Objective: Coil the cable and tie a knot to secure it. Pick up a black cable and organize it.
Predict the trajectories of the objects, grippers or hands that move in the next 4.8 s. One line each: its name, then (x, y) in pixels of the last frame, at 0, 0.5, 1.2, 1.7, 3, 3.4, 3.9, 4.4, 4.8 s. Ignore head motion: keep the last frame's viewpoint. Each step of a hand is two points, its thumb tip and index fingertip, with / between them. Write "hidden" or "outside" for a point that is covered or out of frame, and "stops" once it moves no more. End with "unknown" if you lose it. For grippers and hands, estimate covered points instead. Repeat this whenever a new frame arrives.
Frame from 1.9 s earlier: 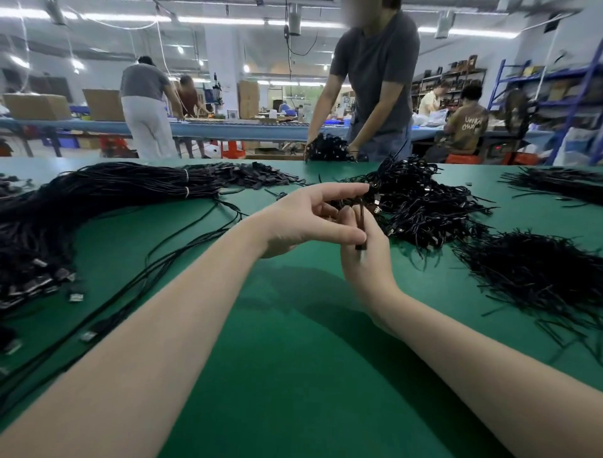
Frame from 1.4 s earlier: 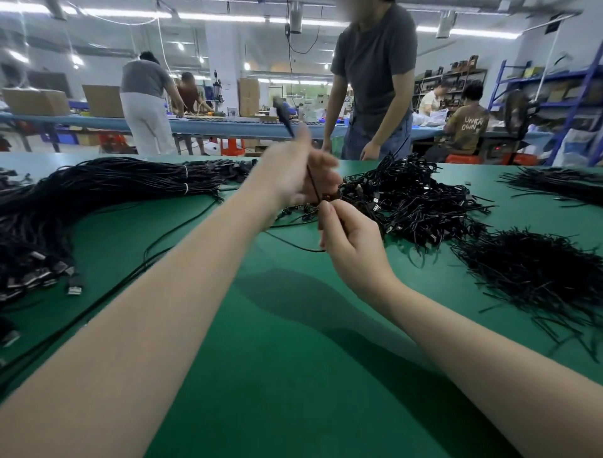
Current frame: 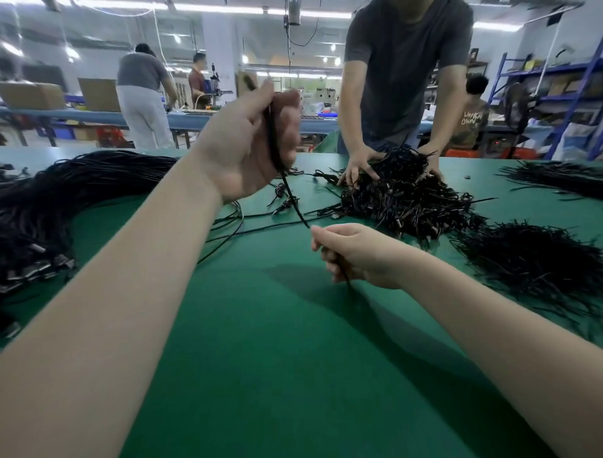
black USB cable: (279, 165) (307, 178) (323, 222) (319, 212) (353, 240) (320, 231) stops
left hand: (280, 82)/(303, 101) (304, 135)/(337, 153) (324, 189)/(338, 211) (328, 194)/(348, 209) (343, 242)/(324, 249) (311, 240)/(299, 257) (312, 237)/(304, 254) (311, 237)/(297, 256) (315, 237)/(298, 258)
right hand: (311, 228)/(314, 250) (311, 194)/(299, 215) (326, 221)/(320, 226) (314, 221)/(314, 228) (426, 229)/(432, 212) (481, 267)/(498, 267) (484, 268)/(499, 267) (499, 256)/(520, 262) (382, 225)/(373, 223)

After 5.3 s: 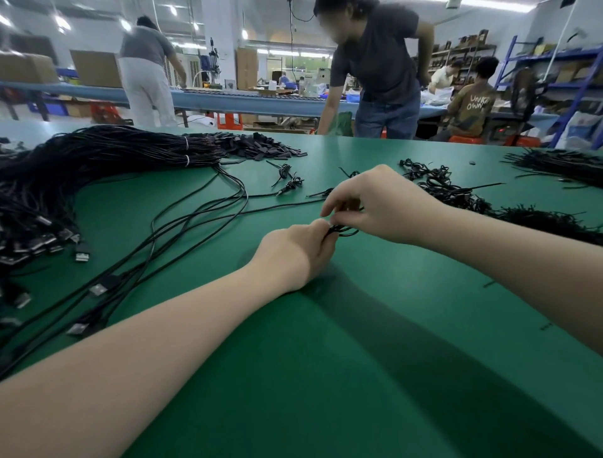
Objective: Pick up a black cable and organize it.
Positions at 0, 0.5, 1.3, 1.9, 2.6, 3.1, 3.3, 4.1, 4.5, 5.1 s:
black USB cable: (339, 229) (340, 199) (325, 196) (337, 213) (329, 221) (336, 202) (325, 213) (325, 226) (334, 221) (320, 220)
black twist tie: (332, 223) (340, 210) (324, 207) hidden hidden hidden (331, 210) hidden hidden (327, 209)
left hand: (333, 231)/(318, 233) (335, 212)/(329, 221) (321, 203)/(321, 211) (321, 194)/(337, 223) (324, 221)/(336, 207) (337, 216)/(338, 207) (327, 201)/(314, 193) (326, 203)/(310, 198) (326, 227)/(339, 207) (314, 203)/(322, 201)
right hand: (332, 219)/(321, 217) (339, 212)/(338, 197) (322, 212)/(325, 215) (347, 211)/(343, 214) (344, 215)/(342, 216) (345, 211)/(339, 210) (344, 209)/(341, 211) (345, 206)/(338, 212) (346, 212)/(343, 214) (339, 206)/(338, 214)

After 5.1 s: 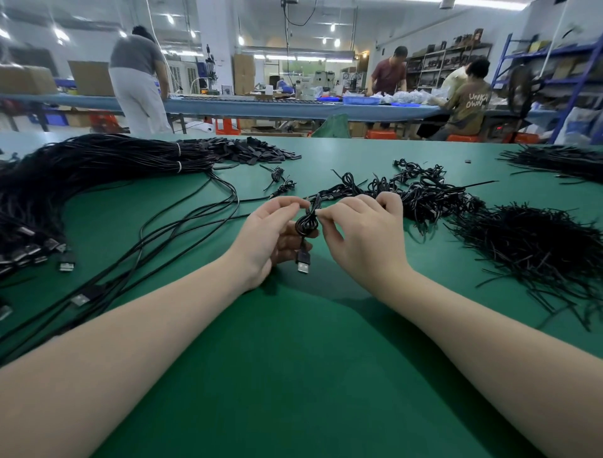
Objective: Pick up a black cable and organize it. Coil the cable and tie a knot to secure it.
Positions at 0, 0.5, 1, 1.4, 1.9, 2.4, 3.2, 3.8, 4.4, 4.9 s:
black USB cable: (307, 223) (312, 211) (345, 142) hidden hidden hidden hidden hidden hidden hidden
black USB cable: hidden hidden hidden hidden hidden hidden (174, 129) (337, 240) (276, 206) (275, 212)
pile of coiled black cables: (421, 193) (421, 193) (421, 193) (382, 187) (393, 173) (401, 178) stops
left hand: (301, 206)/(309, 204) (315, 212)/(311, 217) (300, 209)/(309, 219) (306, 213)/(314, 224) (311, 217)/(318, 229) (183, 206)/(191, 198) (165, 107)/(156, 108) (265, 186)/(264, 185) (237, 104)/(248, 116) (229, 150)/(231, 184)
right hand: (326, 208)/(326, 217) (328, 211)/(326, 216) (356, 127)/(351, 134) (389, 223)/(391, 228) (355, 200)/(352, 186) (312, 240)/(318, 239) (310, 237)/(319, 203) (374, 187)/(365, 193) (298, 222)/(292, 216) (306, 221)/(300, 226)

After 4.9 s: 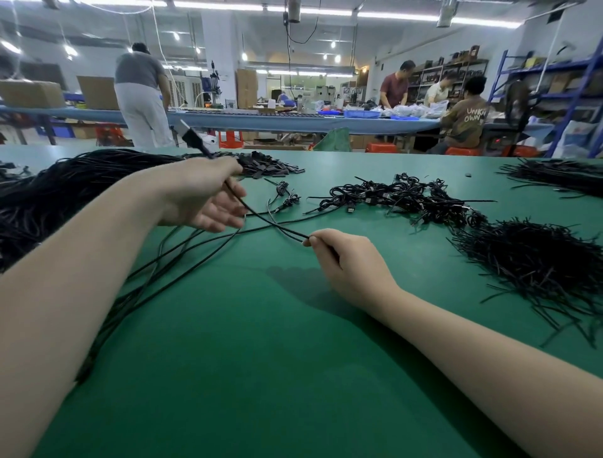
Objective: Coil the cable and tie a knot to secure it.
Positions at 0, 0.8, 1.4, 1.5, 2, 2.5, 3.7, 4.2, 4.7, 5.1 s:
black USB cable: (283, 229) (265, 259) (287, 194) (260, 186) (267, 181) (279, 200) (297, 228) (299, 228) (319, 233) (327, 250)
left hand: (239, 169)/(240, 201) (240, 163)/(255, 185) (278, 158)/(301, 184) (245, 109)/(289, 127) (261, 137)/(297, 154) (286, 163)/(312, 187) (298, 188)/(315, 202) (300, 196)/(316, 213) (315, 215)/(332, 230) (304, 244)/(324, 228)
right hand: (313, 237)/(307, 242) (286, 272)/(279, 264) (296, 212)/(287, 227) (278, 232)/(266, 246) (287, 220)/(273, 231) (300, 191)/(290, 212) (300, 223)/(293, 232) (286, 234)/(288, 248) (326, 239)/(331, 247) (328, 241)/(330, 248)

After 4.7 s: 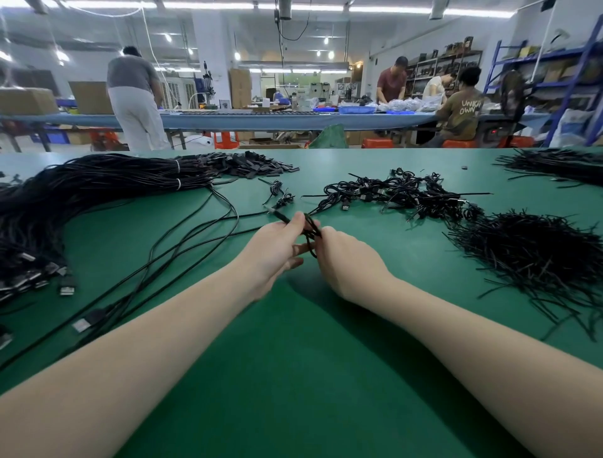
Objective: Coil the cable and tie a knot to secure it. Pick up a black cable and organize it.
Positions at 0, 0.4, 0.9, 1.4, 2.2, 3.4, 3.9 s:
black USB cable: (310, 232) (319, 249) (314, 250) (309, 257) (312, 251) (312, 228) (308, 226)
left hand: (305, 214)/(323, 229) (296, 244)/(316, 226) (315, 251)/(303, 241) (302, 244)/(294, 246) (315, 238)/(305, 259) (299, 233)/(304, 253) (296, 232)/(302, 250)
right hand: (318, 238)/(324, 246) (320, 240)/(323, 247) (321, 248)/(321, 253) (314, 249)/(314, 268) (322, 243)/(335, 242) (514, 233)/(515, 237) (439, 188)/(436, 185)

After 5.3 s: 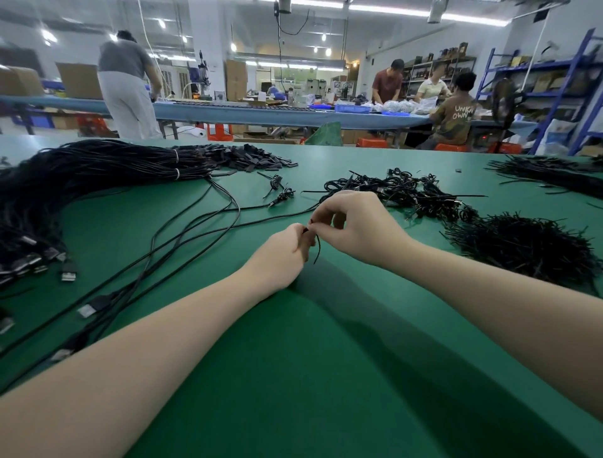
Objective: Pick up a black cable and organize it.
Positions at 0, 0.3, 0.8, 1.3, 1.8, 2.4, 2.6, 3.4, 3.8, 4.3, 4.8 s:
black USB cable: (307, 232) (309, 233) (338, 245) (333, 244) (340, 249) (305, 202) (305, 207) (315, 213) (324, 211) (312, 222) (311, 213)
black twist tie: (318, 246) (311, 229) (334, 243) (326, 238) (331, 242) (309, 219) (305, 223) (314, 224) stops
left hand: (312, 227)/(311, 246) (315, 230)/(306, 246) (337, 251)/(315, 254) (336, 249)/(310, 255) (337, 252)/(316, 253) (297, 203)/(307, 225) (294, 209)/(301, 222) (306, 215)/(311, 225) (309, 210)/(334, 222) (308, 231)/(319, 215) (315, 220)/(318, 212)
right hand: (312, 224)/(310, 226) (312, 222)/(312, 225) (322, 223)/(330, 226) (320, 224)/(326, 227) (323, 228)/(327, 231) (309, 219)/(318, 221) (308, 224)/(317, 228) (314, 224)/(314, 229) (327, 221)/(328, 229) (328, 221)/(322, 221) (319, 222)/(313, 220)

